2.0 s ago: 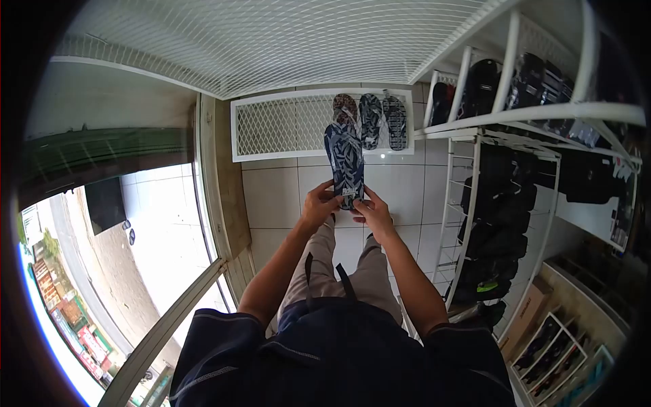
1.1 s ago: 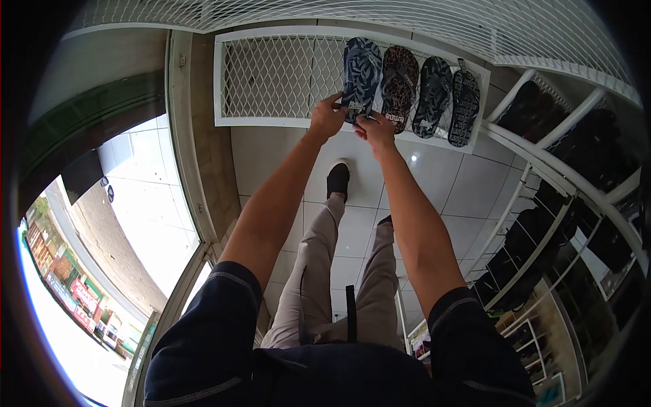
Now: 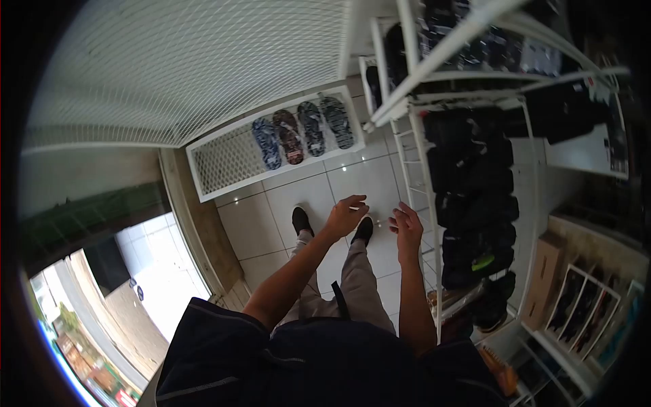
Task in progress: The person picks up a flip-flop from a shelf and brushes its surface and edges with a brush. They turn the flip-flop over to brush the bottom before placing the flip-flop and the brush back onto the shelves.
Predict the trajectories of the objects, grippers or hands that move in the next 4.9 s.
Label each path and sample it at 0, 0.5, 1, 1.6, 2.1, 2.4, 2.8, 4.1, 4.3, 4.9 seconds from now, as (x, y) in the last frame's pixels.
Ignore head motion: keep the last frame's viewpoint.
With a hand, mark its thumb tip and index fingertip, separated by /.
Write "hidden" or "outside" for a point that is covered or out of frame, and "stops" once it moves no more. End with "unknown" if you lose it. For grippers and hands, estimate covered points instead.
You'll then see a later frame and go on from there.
black flip-flops: hidden (490, 235) (495, 235) (495, 245) (481, 247) (374, 270) (257, 291) (251, 329) (255, 331) (260, 328)
green scrub brush: (482, 261) (482, 261) (482, 261) (485, 260) (518, 246) (452, 233) (317, 262) (244, 326) (225, 348) (259, 334)
left hand: (367, 207)/(363, 196) (465, 241)/(465, 230) (483, 238)/(476, 227) (485, 250)/(484, 243) (456, 269)/(455, 254) (371, 303)/(357, 260) (285, 336)/(228, 270) (252, 336)/(219, 290) (255, 338)/(228, 290) (265, 337)/(239, 290)
right hand: (397, 212)/(399, 203) (470, 248)/(472, 245) (479, 249)/(477, 245) (482, 257)/(485, 262) (510, 241)/(512, 230) (415, 248)/(427, 224) (276, 281)/(289, 243) (246, 319)/(214, 319) (233, 344)/(196, 346) (261, 329)/(230, 332)

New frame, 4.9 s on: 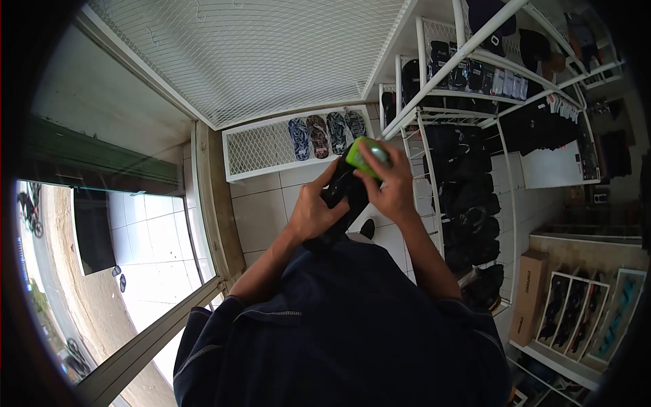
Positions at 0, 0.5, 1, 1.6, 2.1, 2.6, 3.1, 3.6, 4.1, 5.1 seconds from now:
black flip-flops: (342, 193) (345, 195) (353, 188) (351, 189) (362, 181) (358, 172) (367, 167) (379, 167) (452, 190) (475, 207)
green scrub brush: (367, 158) (362, 163) (381, 150) (371, 158) (404, 136) (399, 146) (413, 141) (410, 175) (501, 156) (519, 190)
left hand: (345, 201)/(336, 158) (351, 204)/(345, 162) (352, 202)/(344, 160) (354, 199)/(347, 154) (356, 195)/(351, 148) (358, 181)/(350, 139) (364, 176)/(353, 134) (381, 175)/(374, 134) (448, 197)/(445, 156) (478, 208)/(474, 172)
right hand: (357, 173)/(355, 147) (355, 176)/(349, 151) (369, 161)/(376, 131) (361, 172)/(362, 144) (387, 143)/(404, 116) (385, 156)/(399, 128) (396, 151)/(411, 121) (393, 184)/(404, 156) (482, 156)/(504, 137) (497, 194)/(513, 177)

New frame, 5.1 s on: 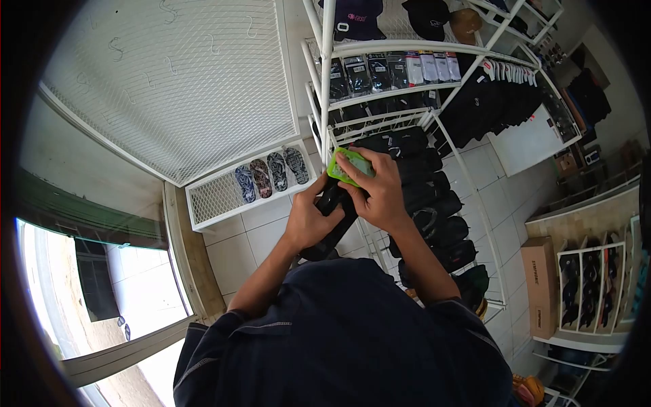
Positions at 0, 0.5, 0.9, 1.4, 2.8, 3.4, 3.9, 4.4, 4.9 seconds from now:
black flip-flops: (336, 207) (344, 190) (354, 194) (334, 174) (346, 185) (334, 176) (338, 176) (342, 189) (341, 185)
green scrub brush: (351, 167) (377, 159) (390, 153) (358, 190) (385, 137) (358, 174) (375, 143) (360, 149) (375, 143)
left hand: (337, 206)/(327, 169) (339, 198)/(328, 163) (351, 200)/(343, 162) (334, 179)/(323, 146) (344, 192)/(335, 157) (334, 180)/(322, 150) (335, 178)/(324, 149) (342, 189)/(333, 157) (335, 190)/(329, 157)
right hand: (344, 183)/(339, 155) (368, 173)/(372, 143) (377, 168)/(387, 138) (352, 204)/(346, 179) (373, 147)/(380, 119) (350, 190)/(344, 165) (367, 156)/(372, 126) (359, 156)/(360, 126) (365, 156)/(373, 127)

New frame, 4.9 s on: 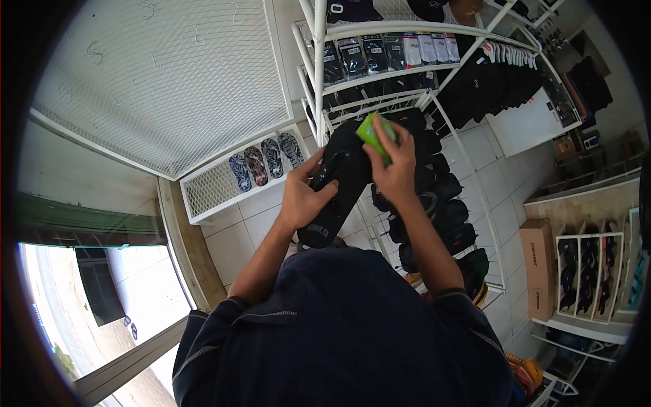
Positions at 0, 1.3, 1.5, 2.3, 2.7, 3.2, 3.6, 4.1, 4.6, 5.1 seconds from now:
black flip-flops: (341, 179) (343, 183) (327, 175) (336, 181) (339, 184) (338, 183) (339, 184) (334, 172) stops
green scrub brush: (376, 135) (377, 137) (352, 179) (367, 149) (373, 156) (361, 156) (361, 126) (366, 134) (360, 127) (368, 115)
left hand: (335, 186)/(327, 149) (340, 191)/(329, 156) (327, 178)/(315, 146) (334, 182)/(320, 152) (338, 184)/(324, 156) (341, 183)/(325, 153) (339, 184)/(324, 153) (332, 171)/(319, 143) (333, 167)/(319, 137) (334, 171)/(322, 139)
right hand: (365, 148)/(374, 118) (366, 148)/(372, 119) (345, 193)/(342, 166) (359, 161)/(363, 131) (363, 164)/(370, 137) (350, 161)/(360, 131) (357, 136)/(356, 110) (358, 145)/(361, 116) (352, 138)/(355, 110) (358, 122)/(366, 96)

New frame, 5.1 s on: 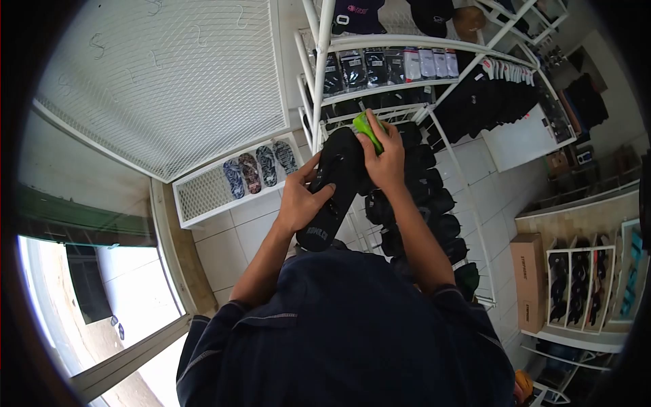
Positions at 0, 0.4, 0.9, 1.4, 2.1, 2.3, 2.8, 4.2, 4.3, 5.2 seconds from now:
black flip-flops: (335, 184) (333, 181) (320, 169) (326, 173) (322, 179) (334, 179) (321, 167) (331, 168) (342, 173) (318, 193)
green scrub brush: (369, 131) (366, 142) (345, 177) (354, 171) (348, 177) (367, 139) (349, 176) (398, 161) (408, 148) (338, 187)
left hand: (332, 187)/(321, 153) (332, 180)/(321, 150) (321, 173)/(308, 146) (327, 177)/(314, 147) (323, 181)/(309, 149) (330, 179)/(318, 149) (318, 169)/(305, 141) (284, 143)/(295, 139) (292, 158)/(297, 144) (294, 171)/(306, 173)
right hand: (359, 138)/(368, 111) (357, 152)/(362, 124) (338, 193)/(338, 164) (344, 183)/(347, 156) (340, 191)/(339, 164) (357, 149)/(365, 120) (338, 190)/(340, 161) (382, 185)/(385, 144) (394, 172)/(394, 136) (339, 207)/(324, 176)

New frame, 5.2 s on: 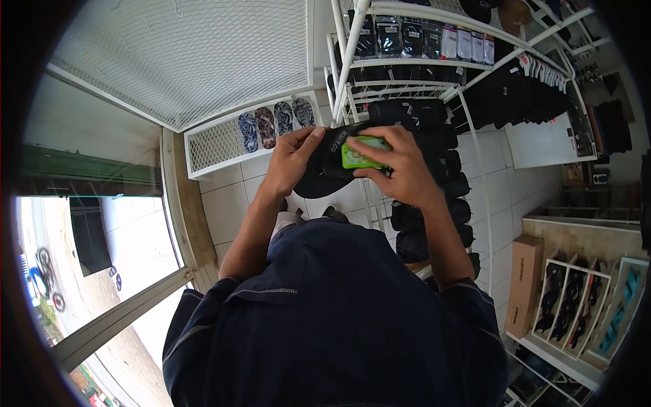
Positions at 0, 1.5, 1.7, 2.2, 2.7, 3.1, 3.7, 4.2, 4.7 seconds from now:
black flip-flops: (342, 156) (253, 145) (250, 147) (239, 141) (238, 140) (243, 137) (244, 140) (237, 138) (232, 130)
green scrub brush: (365, 153) (261, 148) (281, 145) (273, 130) (274, 126) (300, 106) (310, 92) (275, 96) (256, 106)
left hand: (320, 129)/(332, 133) (242, 125)/(254, 131) (238, 129)/(247, 132) (222, 124)/(231, 125) (222, 125)/(232, 125) (225, 127)/(235, 128) (223, 131)/(235, 132) (218, 130)/(228, 126) (211, 126)/(222, 120)
right hand: (363, 174)/(353, 139) (260, 173)/(250, 135) (280, 166)/(274, 134) (274, 148)/(267, 113) (273, 144)/(272, 110) (287, 125)/(301, 95) (297, 98)/(315, 70) (267, 104)/(279, 73) (248, 115)/(255, 80)

